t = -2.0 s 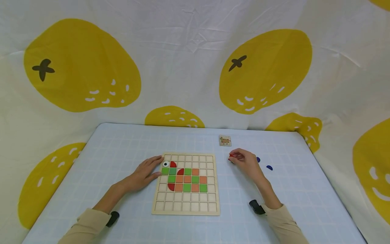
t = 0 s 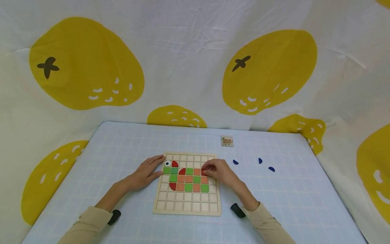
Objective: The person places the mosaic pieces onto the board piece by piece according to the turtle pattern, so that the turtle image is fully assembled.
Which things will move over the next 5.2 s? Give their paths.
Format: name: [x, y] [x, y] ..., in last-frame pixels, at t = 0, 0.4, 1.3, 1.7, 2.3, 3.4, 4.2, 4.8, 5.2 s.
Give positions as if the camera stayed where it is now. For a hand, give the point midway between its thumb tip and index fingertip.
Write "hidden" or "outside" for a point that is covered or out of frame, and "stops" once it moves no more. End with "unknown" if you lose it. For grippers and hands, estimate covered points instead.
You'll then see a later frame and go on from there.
blue semicircle tile: [235, 162] [235, 162] [235, 162] [235, 162] [234, 161] [231, 164] [219, 172] [212, 178] [212, 179]
right hand: [202, 173] [208, 169] [231, 162] [233, 164] [233, 164] [231, 167] [219, 176] [211, 181] [210, 181]

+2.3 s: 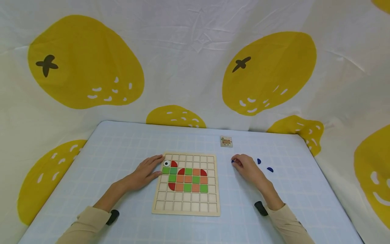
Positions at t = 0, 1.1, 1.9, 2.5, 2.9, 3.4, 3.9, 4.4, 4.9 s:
blue semicircle tile: [233, 161] [231, 164] [218, 172] [212, 178] stops
right hand: [232, 164] [230, 168] [218, 176] [211, 181] [210, 181] [215, 177] [228, 169] [243, 161] [253, 160]

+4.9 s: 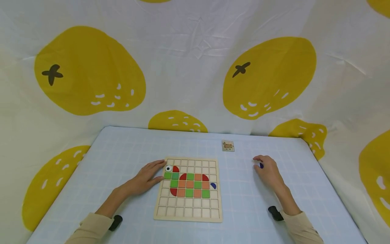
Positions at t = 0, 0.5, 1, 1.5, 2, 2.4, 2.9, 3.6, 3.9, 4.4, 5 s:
blue semicircle tile: [261, 165] [262, 164] [261, 166] [252, 168] [240, 172] [231, 174] [217, 179] [202, 192] [199, 197] [196, 204] [197, 205]
right hand: [255, 164] [260, 166] [261, 168] [252, 171] [240, 175] [230, 178] [216, 183] [200, 197] [197, 201] [194, 207] [196, 204]

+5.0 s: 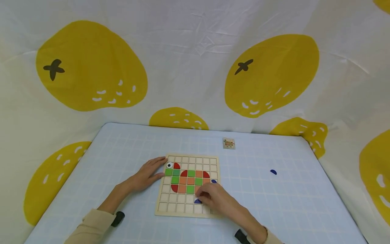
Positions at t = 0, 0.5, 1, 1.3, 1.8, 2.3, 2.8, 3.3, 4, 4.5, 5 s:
blue semicircle tile: [274, 172] [274, 172] [274, 172] [274, 172] [274, 172] [274, 172] [274, 172] [271, 172] [259, 169] [245, 167] [228, 167]
right hand: [197, 201] [213, 188] [230, 177] [240, 174] [258, 170] [270, 171] [275, 175] [272, 175] [260, 172] [247, 169] [227, 170]

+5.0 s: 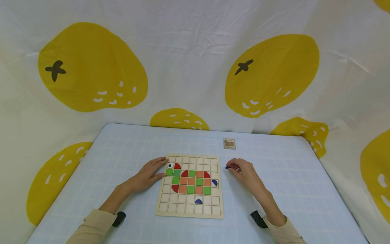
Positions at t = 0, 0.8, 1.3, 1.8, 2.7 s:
blue semicircle tile: [229, 167] [196, 179] [185, 191] [180, 199] [181, 200]
right hand: [227, 170] [194, 182] [182, 195] [178, 202] [181, 200]

